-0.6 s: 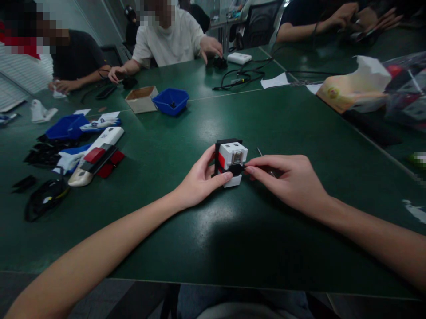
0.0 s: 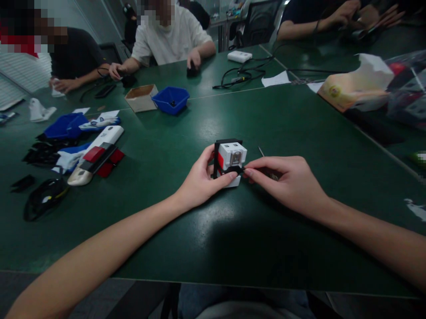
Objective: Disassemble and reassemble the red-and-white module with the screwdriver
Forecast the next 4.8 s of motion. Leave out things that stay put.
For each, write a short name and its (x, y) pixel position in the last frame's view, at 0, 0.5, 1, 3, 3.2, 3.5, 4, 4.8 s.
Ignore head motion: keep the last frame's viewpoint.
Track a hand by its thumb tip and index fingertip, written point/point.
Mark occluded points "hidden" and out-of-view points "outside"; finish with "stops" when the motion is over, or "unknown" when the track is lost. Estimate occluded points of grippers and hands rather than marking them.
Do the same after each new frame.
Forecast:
red-and-white module with black bracket: (230, 161) (229, 163) (229, 165) (216, 159) (217, 159) stops
screwdriver with clear and red handle: (263, 155) (263, 155) (263, 155) hidden hidden (274, 176) stops
left hand: (240, 176)/(229, 149) (238, 176)/(228, 150) (237, 176)/(229, 152) (228, 159)/(216, 148) (229, 160)/(217, 149) (230, 161)/(217, 148) (232, 164)/(219, 150) (232, 165)/(220, 149)

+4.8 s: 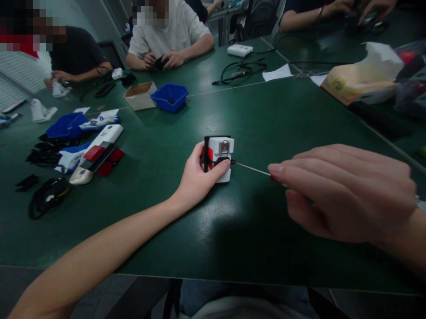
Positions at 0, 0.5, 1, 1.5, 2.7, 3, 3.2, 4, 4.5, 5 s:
screwdriver with clear and red handle: (272, 175) (267, 175) (270, 175) (276, 177) (271, 178) (268, 175) (271, 176) (260, 187) (257, 198) (254, 195)
left hand: (230, 162)/(219, 146) (230, 161)/(218, 146) (231, 162)/(220, 146) (231, 162)/(220, 147) (232, 163)/(220, 146) (233, 163)/(221, 146) (233, 163)/(220, 146) (234, 167)/(222, 147) stops
right hand: (283, 191)/(263, 177) (281, 190)/(261, 181) (283, 186)/(265, 181) (279, 189)/(268, 181) (275, 188)/(267, 183) (280, 188)/(266, 184) (276, 188)/(272, 185) (269, 202)/(259, 197) (269, 225)/(248, 212) (265, 217)/(249, 206)

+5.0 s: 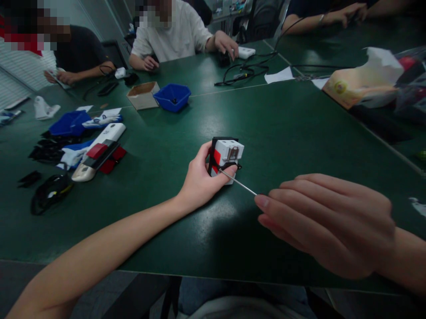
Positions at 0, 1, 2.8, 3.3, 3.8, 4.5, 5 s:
red-and-white module with black bracket: (226, 159) (227, 159) (218, 156) (185, 134) (139, 124) (145, 123) (141, 123)
screwdriver with clear and red handle: (256, 194) (258, 195) (278, 169) (260, 151) (249, 160) (253, 161) (258, 151)
left hand: (238, 168)/(224, 147) (238, 168)/(224, 147) (231, 157)/(221, 147) (194, 136)/(186, 124) (147, 129)/(137, 115) (154, 129)/(146, 112) (138, 130)/(116, 115)
right hand: (267, 215)/(251, 205) (265, 215)/(248, 206) (278, 172)/(268, 163) (262, 151)/(257, 150) (252, 158)/(246, 160) (256, 160)/(249, 160) (261, 151)/(256, 151)

